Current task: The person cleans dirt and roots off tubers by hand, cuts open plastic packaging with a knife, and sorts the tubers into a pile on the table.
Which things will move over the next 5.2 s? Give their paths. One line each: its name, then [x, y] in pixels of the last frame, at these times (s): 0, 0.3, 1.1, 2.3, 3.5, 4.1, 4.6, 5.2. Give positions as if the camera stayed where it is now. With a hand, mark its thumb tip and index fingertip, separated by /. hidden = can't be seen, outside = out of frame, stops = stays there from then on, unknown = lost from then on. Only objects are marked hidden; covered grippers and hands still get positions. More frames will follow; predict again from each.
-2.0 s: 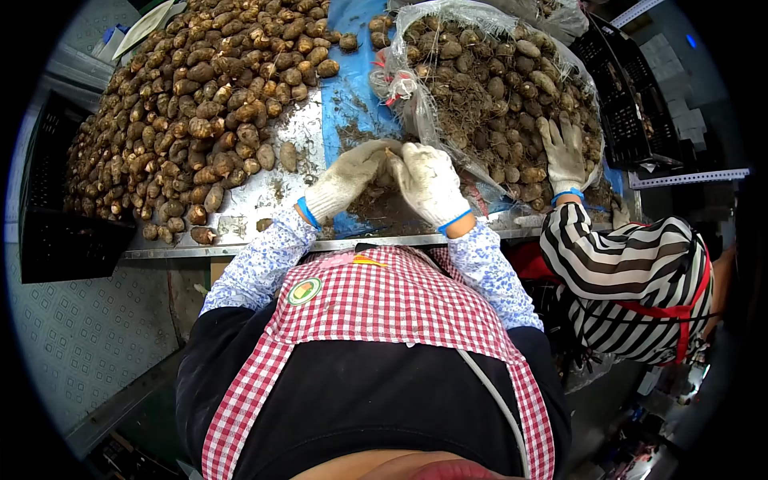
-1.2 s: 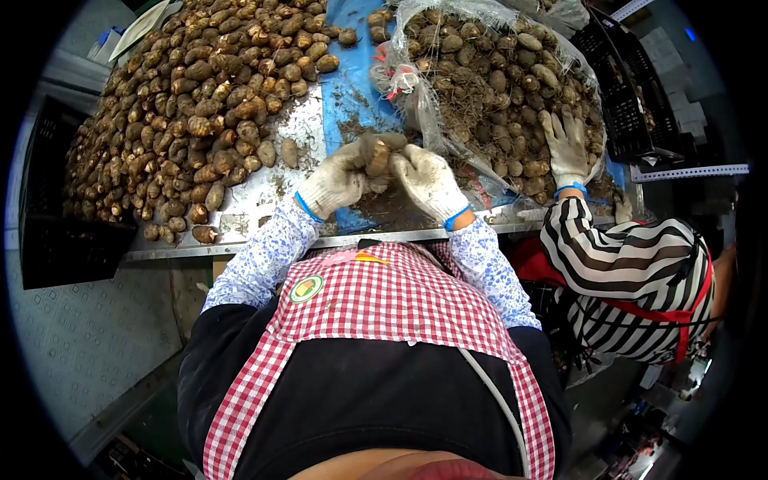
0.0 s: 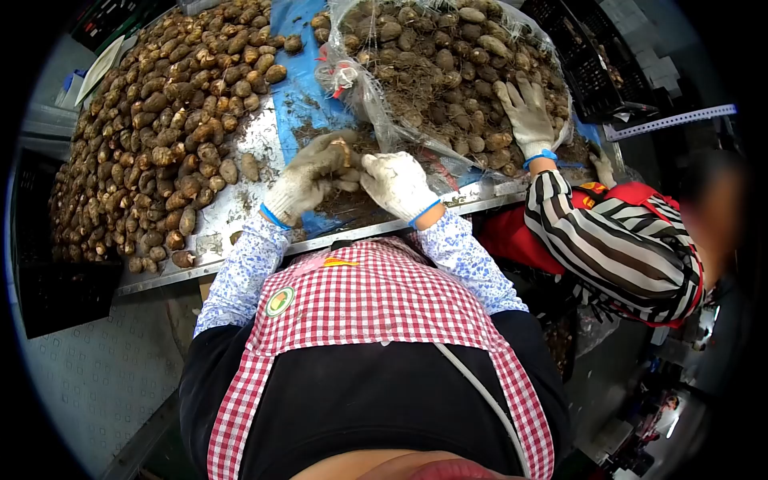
brown oval tuber: [342, 155] [268, 156] hidden hidden hidden hidden hidden hidden
small brown tuber with pale tip: [498, 140] [497, 128] [382, 140] hidden [333, 144] [331, 146] [337, 147] [324, 163]
left hand: [340, 150]/[352, 134] [262, 143]/[281, 136] [373, 145]/[387, 132] [344, 143]/[350, 137] [322, 140]/[334, 131] [320, 142]/[342, 135] [331, 143]/[342, 137] [322, 153]/[341, 149]
right hand: [364, 172]/[370, 170] [480, 142]/[482, 131] [388, 152]/[396, 129] [347, 140]/[356, 136] [331, 159]/[347, 152] [341, 156]/[344, 122] [338, 169]/[356, 168] [340, 169]/[349, 164]

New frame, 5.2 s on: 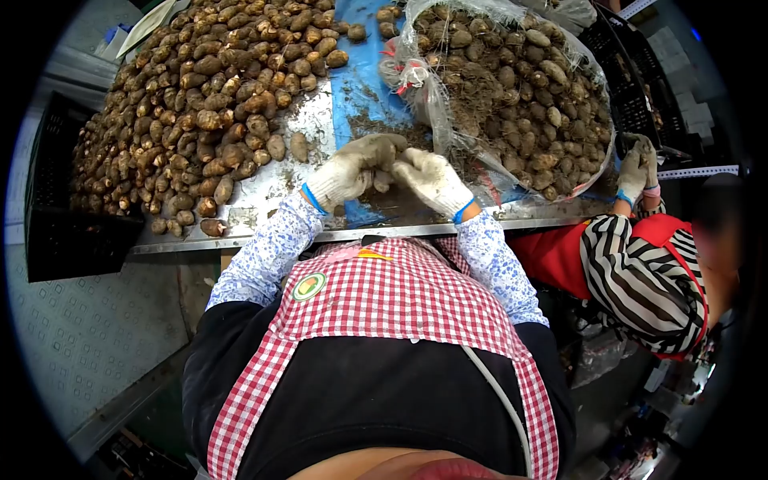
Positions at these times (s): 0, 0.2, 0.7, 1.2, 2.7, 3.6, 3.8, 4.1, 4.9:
brown oval tuber: hidden [383, 178] [387, 176] [386, 173] [407, 149] [392, 160] hidden hidden hidden
small brown tuber with pale tip: [388, 156] [385, 154] [394, 152] [372, 164] hidden hidden hidden hidden hidden
oblong brown tuber: hidden hidden hidden [563, 151] [416, 124] [401, 136] [407, 137] stops
left hand: [384, 145]/[400, 145] [373, 139]/[397, 137] [386, 137]/[403, 136] [377, 126]/[388, 139] [407, 104]/[432, 119] [395, 119]/[411, 130] [402, 126]/[409, 117] [403, 108]/[417, 109] [390, 112]/[412, 121]
right hand: [397, 164]/[405, 161] [414, 157]/[417, 154] [408, 160]/[420, 158] [552, 164]/[558, 153] [443, 143]/[450, 135] [419, 135]/[421, 123] [418, 132]/[410, 131] [438, 123]/[419, 130] [423, 142]/[425, 123]

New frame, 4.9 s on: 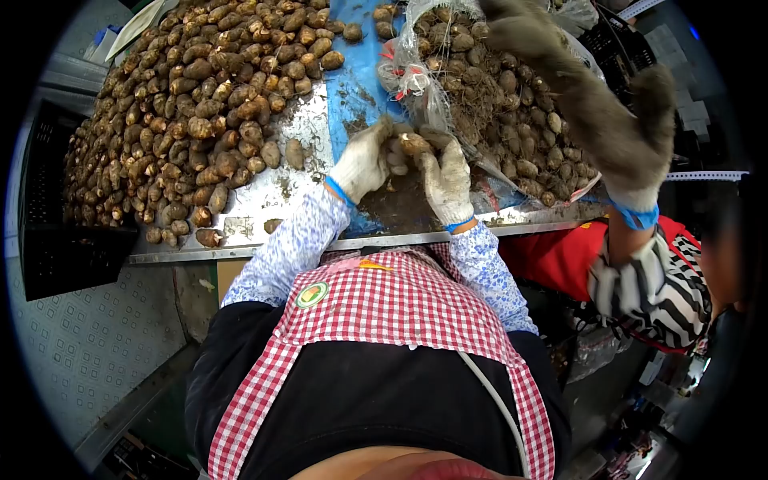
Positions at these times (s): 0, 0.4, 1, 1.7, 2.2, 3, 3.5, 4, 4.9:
oblong brown tuber: [414, 145] [407, 152] [420, 161] [323, 164] [223, 131] hidden hidden hidden hidden
small knife: hidden hidden hidden hidden [443, 78] [433, 130] [427, 162] [433, 166] hidden
left hand: [390, 120]/[413, 130] [396, 135]/[407, 136] [398, 141]/[412, 141] [306, 150]/[329, 147] [199, 121]/[213, 113] [456, 121]/[482, 102] [369, 152]/[389, 136] [412, 164]/[416, 129] [411, 146]/[416, 135]
right hand: [424, 153]/[426, 134] [440, 144]/[435, 136] [422, 165]/[430, 146] [489, 132]/[490, 109] [452, 93]/[455, 67] [460, 152]/[462, 119] [446, 175]/[437, 164] [435, 185]/[440, 155] [425, 145]/[416, 145]

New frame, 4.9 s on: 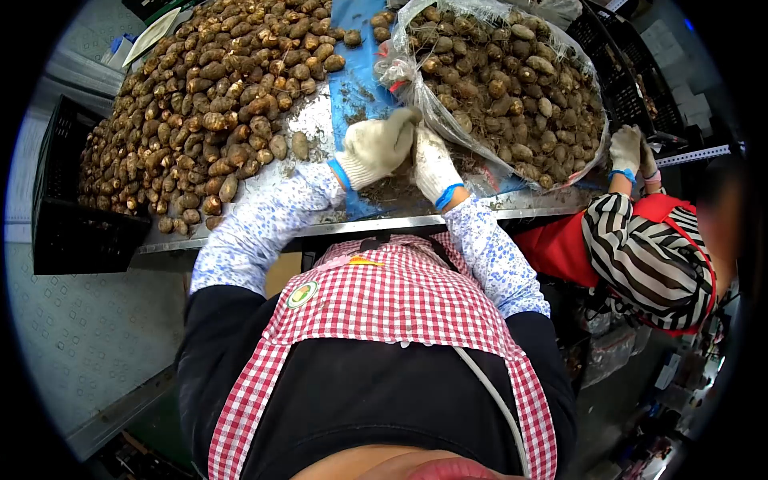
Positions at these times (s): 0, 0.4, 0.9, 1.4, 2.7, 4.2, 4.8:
round hairy tuber: hidden hidden [400, 123] [390, 125] [409, 130] [417, 142] [406, 147]
left hand: [402, 126]/[407, 117] [406, 135]/[409, 128] [391, 101]/[400, 97] [381, 101]/[398, 105] [409, 124]/[422, 124] [412, 138]/[415, 126] [402, 106]/[411, 103]
right hand: [416, 127]/[409, 129] [413, 128]/[418, 128] [414, 130]/[401, 133] [394, 147]/[404, 146] [419, 135]/[426, 122] [433, 119]/[436, 126] [401, 156]/[413, 133]

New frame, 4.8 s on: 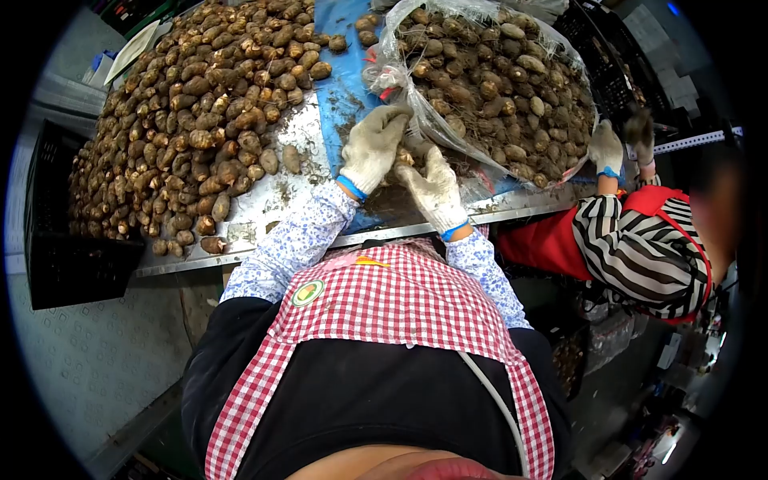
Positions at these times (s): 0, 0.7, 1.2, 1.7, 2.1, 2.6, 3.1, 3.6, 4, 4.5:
round hairy tuber: [402, 158] [304, 145] [253, 91] hidden hidden hidden hidden hidden hidden hidden
muddy brown tuber: hidden hidden [467, 126] [455, 114] [421, 140] [397, 149] [404, 143] [410, 144] [410, 137] [402, 150]
left hand: [397, 116]/[404, 112] [290, 128]/[310, 131] [234, 75]/[252, 70] [429, 108]/[435, 112] [411, 139]/[416, 140] [398, 128]/[412, 137] [393, 128]/[398, 128] [399, 135]/[409, 129] [401, 121]/[418, 130] [389, 132]/[405, 147]
right hand: [398, 168]/[408, 144] [465, 126]/[467, 113] [459, 139]/[470, 114] [448, 121]/[461, 102] [436, 124]/[426, 126] [404, 146]/[404, 128] [433, 132]/[416, 143] [422, 142]/[420, 129] [430, 134]/[428, 129] [409, 150]/[408, 134]

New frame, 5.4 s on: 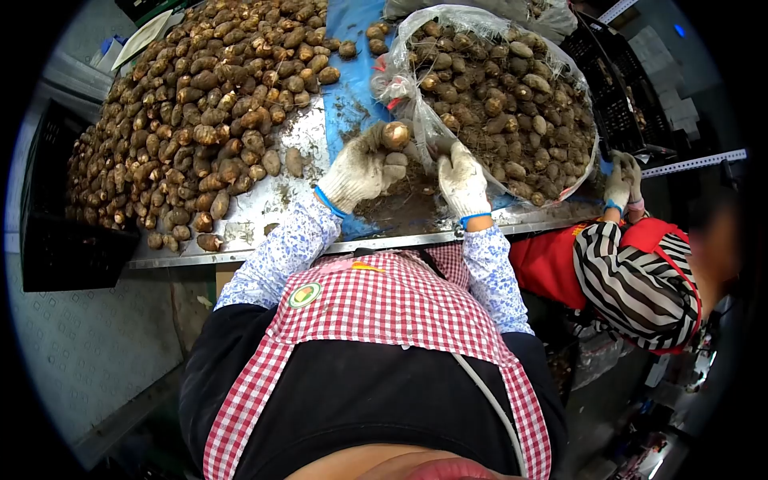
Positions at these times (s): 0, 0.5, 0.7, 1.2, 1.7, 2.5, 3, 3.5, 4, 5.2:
muddy brown tuber: [395, 136] [404, 144] [393, 134] [393, 143] [206, 62] hidden hidden hidden hidden hidden
brown tuber with yellowish tip: hidden hidden hidden hidden [466, 111] [419, 130] [387, 145] [397, 154] [391, 153] [402, 170]
left hand: [378, 123]/[409, 129] [393, 134]/[417, 140] [372, 123]/[405, 128] [380, 142]/[395, 128] [192, 67]/[208, 52] [415, 135]/[424, 140] [382, 132]/[393, 140] [390, 139]/[402, 146] [386, 142]/[390, 139] [375, 140]/[372, 134]
right hand: [437, 152]/[443, 149] [411, 160]/[425, 160] [430, 157]/[442, 154] [428, 153]/[436, 157] [463, 130]/[455, 117] [423, 142]/[426, 131] [403, 145]/[407, 136] [400, 155]/[402, 154] [407, 164]/[411, 153] [398, 183]/[409, 153]

